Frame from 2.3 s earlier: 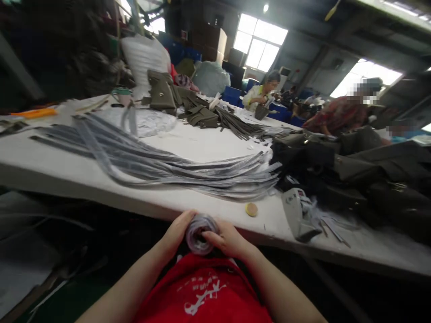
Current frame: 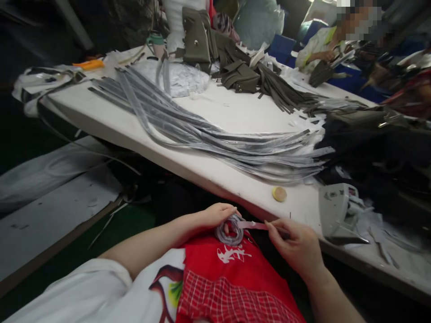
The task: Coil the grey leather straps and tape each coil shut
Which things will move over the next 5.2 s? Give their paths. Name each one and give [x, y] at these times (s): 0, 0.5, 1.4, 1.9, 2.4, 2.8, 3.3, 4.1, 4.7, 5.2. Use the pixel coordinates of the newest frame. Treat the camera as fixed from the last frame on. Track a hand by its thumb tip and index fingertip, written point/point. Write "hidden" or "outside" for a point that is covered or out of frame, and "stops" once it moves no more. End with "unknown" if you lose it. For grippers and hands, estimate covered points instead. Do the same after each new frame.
grey leather strap in clear sleeve: [230, 231] [229, 233] [231, 231] [232, 232] [234, 232] [234, 240] stops
small white paper strip: [252, 225] [242, 228] [240, 234] [235, 235] [241, 225] [246, 218] [242, 216] [237, 217] [238, 218] [238, 222]
left hand: [241, 209]/[241, 219] [232, 230]/[243, 223] [226, 229]/[240, 222] [231, 235]/[243, 222] [229, 238]/[248, 222] [245, 227]/[237, 236] [241, 225]/[240, 232] [237, 223]/[243, 226] [243, 224]/[237, 215] [245, 227]/[239, 219]
right hand: [268, 225]/[268, 231] [248, 221]/[249, 228] [247, 234]/[247, 239] [242, 234]/[244, 240] [242, 230]/[238, 229] [249, 206]/[244, 217] [242, 209]/[236, 220] [242, 213]/[237, 217] [242, 217]/[238, 213] [240, 219]/[239, 220]

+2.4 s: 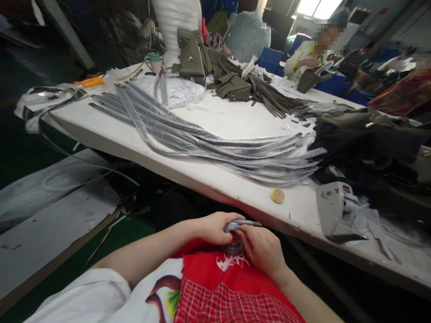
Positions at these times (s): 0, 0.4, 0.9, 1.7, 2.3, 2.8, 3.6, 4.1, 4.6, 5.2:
grey leather strap in clear sleeve: [234, 235] [235, 243] [235, 240] [234, 237] [234, 238] [235, 240] [239, 238] [248, 219] [264, 222] [265, 217]
small white paper strip: [241, 228] [246, 220] [241, 219] [236, 220] [238, 221] [238, 224] [242, 228] [250, 214] [259, 221] [263, 217]
left hand: [230, 242]/[248, 224] [245, 229]/[238, 239] [241, 228]/[240, 235] [237, 226]/[243, 229] [242, 226]/[237, 218] [245, 229]/[239, 222] [251, 227]/[247, 232] [259, 211]/[258, 211] [269, 218]/[265, 215] [272, 215]/[269, 210]
right hand: [242, 232]/[239, 231] [248, 208]/[244, 220] [241, 212]/[237, 223] [241, 216]/[237, 220] [241, 219]/[237, 217] [240, 222]/[239, 223] [243, 224]/[241, 222] [276, 226]/[267, 214] [360, 220]/[352, 226] [342, 239]/[343, 250]

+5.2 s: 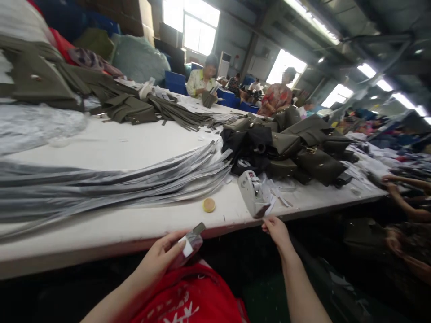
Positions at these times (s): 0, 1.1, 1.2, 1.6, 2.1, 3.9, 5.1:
grey leather strap in clear sleeve: [189, 245] [185, 230] [186, 230] [187, 227] [257, 154] hidden [246, 163]
small white paper strip: [187, 247] [175, 236] [177, 235] hidden hidden hidden hidden
left hand: [192, 240]/[195, 232] [173, 233]/[179, 223] [170, 235]/[180, 224] [174, 247]/[183, 229] [167, 229]/[171, 217] unknown
right hand: [259, 216]/[263, 223] [176, 246]/[179, 246] [173, 244]/[175, 244] [173, 249]/[167, 239] [254, 155]/[256, 156] unknown

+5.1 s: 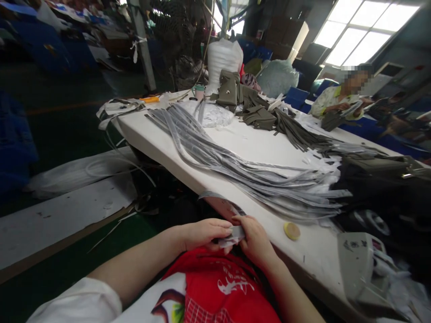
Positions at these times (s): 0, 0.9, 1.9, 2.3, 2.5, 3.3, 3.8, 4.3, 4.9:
grey leather strap in clear sleeve: [228, 233] [258, 215] [247, 207] [239, 200] [250, 214] [241, 214] [254, 235] [264, 231] [269, 236]
left hand: [237, 231]/[235, 242] [250, 218]/[244, 223] unknown

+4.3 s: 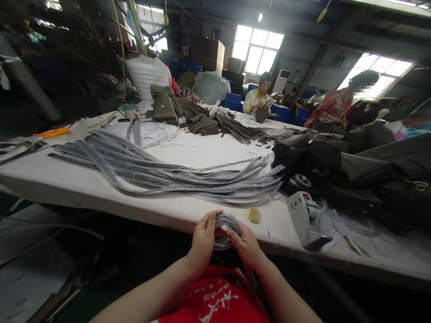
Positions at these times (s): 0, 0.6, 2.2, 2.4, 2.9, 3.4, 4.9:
grey leather strap in clear sleeve: [224, 231] [229, 233] [243, 268] [240, 273] [229, 277] [230, 278] [237, 262]
small white paper strip: hidden hidden [350, 239] [300, 240] [270, 253] [235, 268] [240, 255]
left hand: [216, 214]/[222, 213] [226, 214]/[228, 218] [246, 251]/[243, 262] [247, 249]/[247, 261] [237, 252]/[239, 263] [238, 260]/[237, 267] [245, 249]/[241, 251]
right hand: [227, 231]/[224, 225] [229, 237]/[226, 234] [355, 248]/[350, 250] [313, 248]/[313, 251] [242, 273]/[245, 277] [239, 252]/[241, 254] [251, 268]/[244, 246]

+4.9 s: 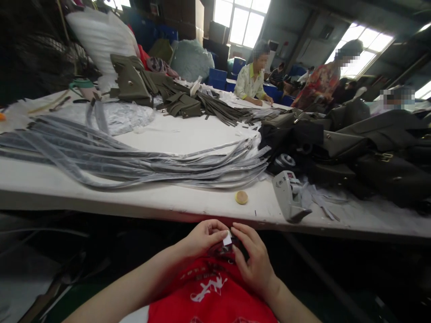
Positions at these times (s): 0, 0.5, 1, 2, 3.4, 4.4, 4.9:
grey leather strap in clear sleeve: [224, 246] [233, 236] [238, 237] [221, 227] [311, 147] hidden hidden
grey leather strap in clear sleeve: hidden hidden hidden hidden hidden [182, 180] [107, 205]
small white paper strip: [227, 239] [231, 233] [235, 237] [221, 225] [312, 143] hidden hidden
left hand: [231, 233]/[228, 235] [237, 228]/[232, 230] [240, 230]/[235, 234] [220, 215]/[222, 221] [217, 209]/[218, 201] [176, 230]/[178, 227] [81, 192]/[112, 188]
right hand: [237, 249]/[230, 230] [299, 211]/[297, 202] [311, 210]/[307, 214] [223, 226]/[228, 239] [312, 148]/[321, 147] [197, 173]/[196, 176] unknown

